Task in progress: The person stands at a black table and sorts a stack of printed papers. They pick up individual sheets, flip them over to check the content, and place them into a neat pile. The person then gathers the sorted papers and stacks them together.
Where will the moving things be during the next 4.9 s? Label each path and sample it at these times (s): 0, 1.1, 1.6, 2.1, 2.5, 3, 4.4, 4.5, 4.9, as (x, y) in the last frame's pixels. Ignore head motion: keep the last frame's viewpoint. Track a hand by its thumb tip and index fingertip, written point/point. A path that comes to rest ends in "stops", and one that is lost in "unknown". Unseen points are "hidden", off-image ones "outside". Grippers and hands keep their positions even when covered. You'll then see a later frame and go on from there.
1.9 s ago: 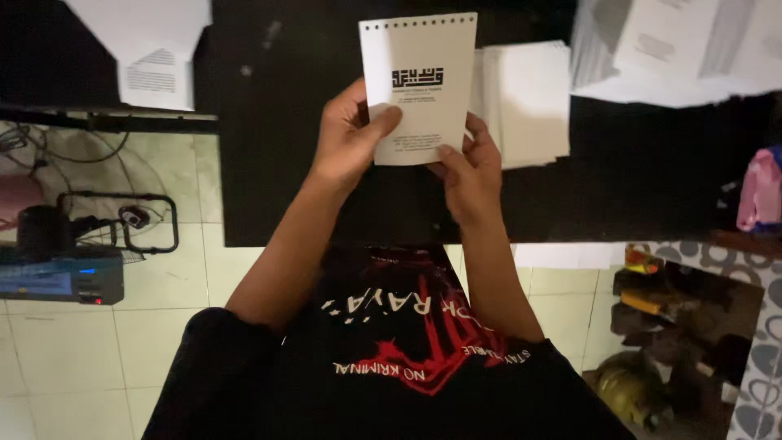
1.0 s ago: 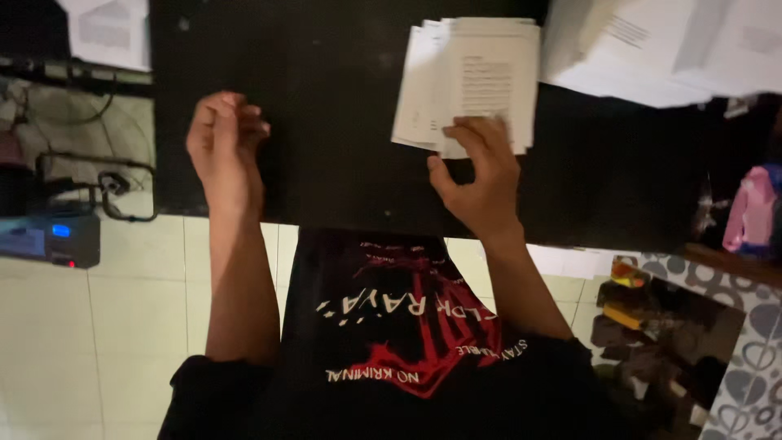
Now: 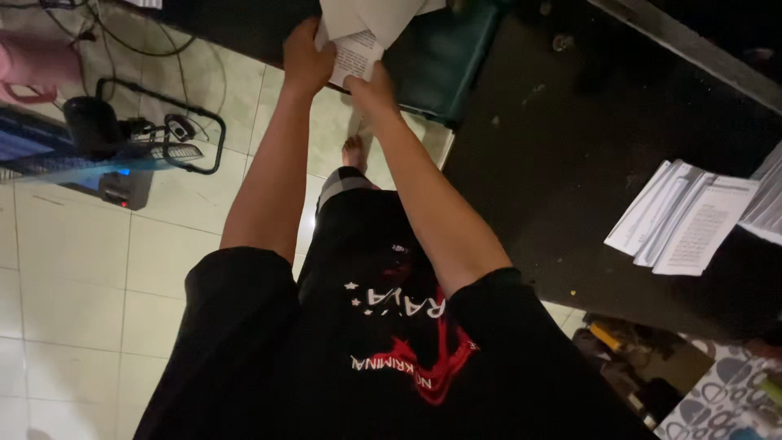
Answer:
bundle of printed text pages: (352, 59) (315, 65) (621, 179) (659, 245) (653, 243) (648, 232) (652, 94) (658, 85) (649, 81)
left hand: (330, 41)/(327, 28) (290, 77)/(295, 63) (570, 197)/(593, 179) (663, 260)/(678, 240) (659, 251)/(663, 243) (662, 243)/(647, 233) (594, 169)/(589, 151) (598, 172)/(594, 152) (607, 177)/(596, 160)
right hand: (349, 81)/(354, 60) (436, 184)/(425, 159) (624, 237)/(681, 185) (630, 248)/(675, 219) (628, 231)/(667, 221) (630, 225)/(637, 210) (641, 143)/(668, 114) (649, 132)/(677, 104) (639, 125)/(671, 101)

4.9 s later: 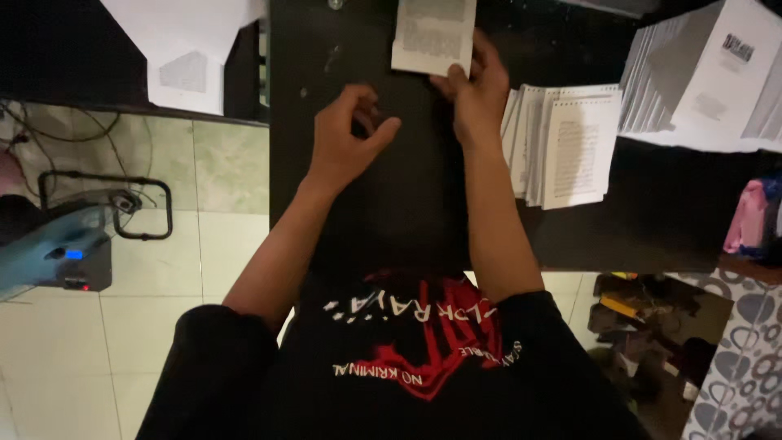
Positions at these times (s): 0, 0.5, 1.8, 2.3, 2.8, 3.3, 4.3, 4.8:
bundle of printed text pages: (435, 20) (437, 20) (500, 117) (650, 149) (590, 141) stops
left hand: (396, 120)/(378, 105) (394, 120)/(377, 100) (503, 146)/(506, 133) (561, 175)/(554, 156) (453, 177)/(446, 171) (156, 162)/(144, 157) (149, 71)/(157, 65) (137, 71)/(143, 72)
right hand: (452, 66)/(471, 33) (452, 62)/(471, 30) (532, 189)/(559, 156) (674, 219)/(677, 198) (575, 214)/(595, 202) (249, 176)/(237, 160) (188, 107)/(209, 86) (184, 114)/(191, 104)

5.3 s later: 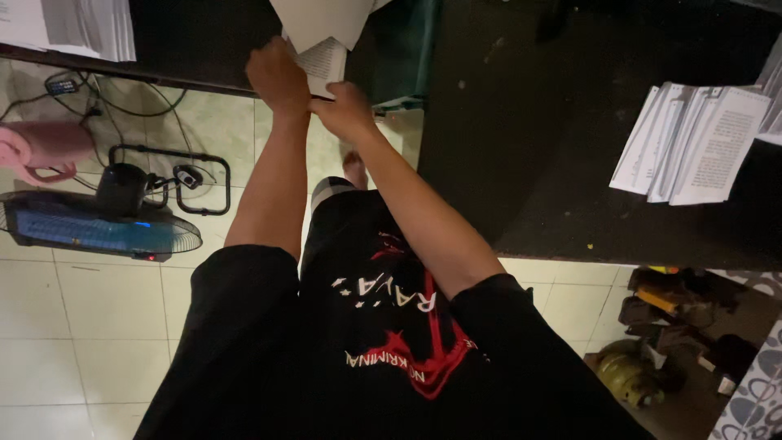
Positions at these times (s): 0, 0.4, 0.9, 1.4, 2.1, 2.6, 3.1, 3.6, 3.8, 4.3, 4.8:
bundle of printed text pages: (320, 66) (315, 66) (294, 66) (523, 107) (585, 128) (584, 131) (585, 133) (589, 103) (598, 89) (577, 30) outside
left hand: (279, 57)/(287, 63) (277, 60)/(286, 62) (262, 75)/(264, 51) (488, 142)/(513, 123) (619, 157)/(611, 142) (617, 150)/(616, 148) (598, 150)/(602, 139) (590, 143)/(590, 131) (606, 148)/(616, 124) (547, 117)/(531, 98) (549, 123)/(536, 112)
right hand: (309, 103)/(323, 99) (307, 153)/(299, 131) (449, 170)/(430, 149) (562, 147)/(597, 83) (591, 144)/(612, 120) (605, 145)/(613, 129) (612, 146)/(618, 140) (609, 150)/(647, 121) (634, 153)/(662, 115) (608, 90)/(634, 54) (602, 55)/(634, 10)

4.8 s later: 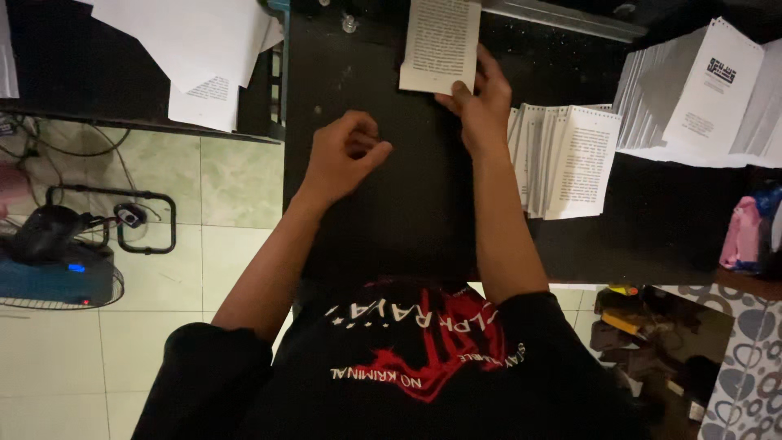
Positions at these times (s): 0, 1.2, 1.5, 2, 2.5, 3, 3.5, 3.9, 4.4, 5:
bundle of printed text pages: (441, 37) (442, 39) (441, 44) (477, 123) (648, 131) (584, 151) stops
left hand: (388, 146)/(375, 135) (387, 149)/(376, 144) (379, 142)/(368, 129) (486, 163)/(492, 154) (503, 180)/(497, 164) (304, 202)/(297, 197) (164, 132)/(154, 110) (193, 103)/(179, 85) (164, 99)/(164, 86) (168, 89)/(166, 86)
right hand: (454, 84)/(475, 45) (457, 87)/(476, 51) (461, 106)/(482, 65) (529, 195)/(555, 148) (679, 233)/(694, 203) (532, 223)/(534, 213) (200, 132)/(194, 111) (207, 131)/(200, 109) (202, 135)/(217, 103) (189, 116)/(207, 114)

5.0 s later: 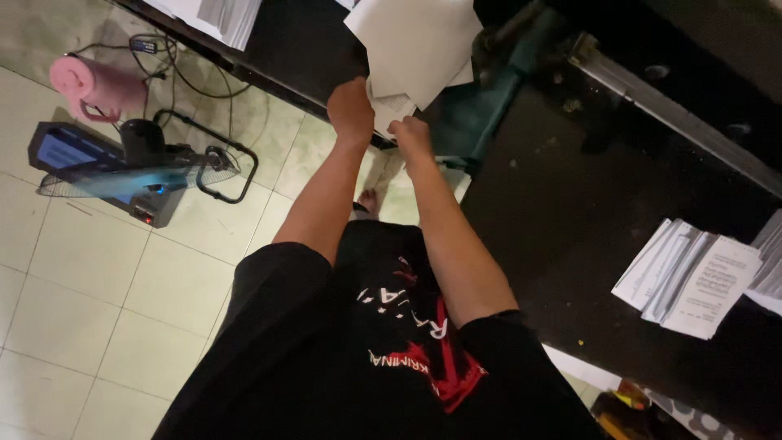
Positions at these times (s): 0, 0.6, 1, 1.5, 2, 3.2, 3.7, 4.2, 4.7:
bundle of printed text pages: (389, 112) (365, 123) (386, 179) (616, 245) (631, 288) (613, 276) (612, 276) (606, 280) (624, 255)
left hand: (365, 94)/(365, 91) (341, 139)/(347, 124) (368, 236)/(360, 205) (621, 285)/(626, 264) (622, 294)/(633, 289) (614, 288)/(614, 281) (605, 290)/(611, 284) (590, 291)/(598, 286) (583, 285)/(585, 275)
right hand: (391, 128)/(407, 132) (475, 202)/(459, 183) (584, 268)/(578, 238) (604, 268)/(622, 248) (621, 293)/(663, 277) (610, 281)/(616, 279) (611, 290)/(617, 284) (603, 291)/(607, 288) (609, 311)/(662, 287)

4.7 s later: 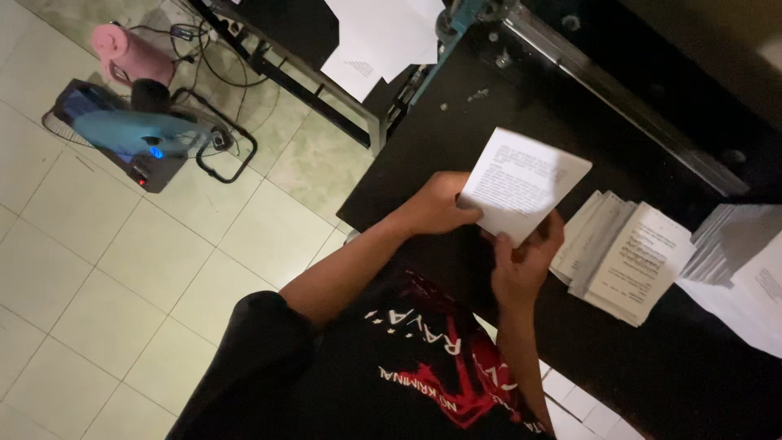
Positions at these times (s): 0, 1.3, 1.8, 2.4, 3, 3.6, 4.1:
bundle of printed text pages: (523, 186) (565, 113) (565, 112) (564, 112) (567, 111) (611, 226) (714, 299)
left hand: (479, 209)/(482, 200) (452, 139)/(426, 96) (454, 137)/(428, 92) (457, 139)/(425, 89) (452, 126)/(427, 98) (594, 237)/(606, 225) (559, 248)/(558, 236)
right hand: (496, 232)/(545, 206) (560, 147)/(592, 133) (559, 146)/(595, 132) (558, 148)/(595, 129) (558, 153)/(594, 130) (598, 279)/(649, 262) (677, 338)/(700, 318)

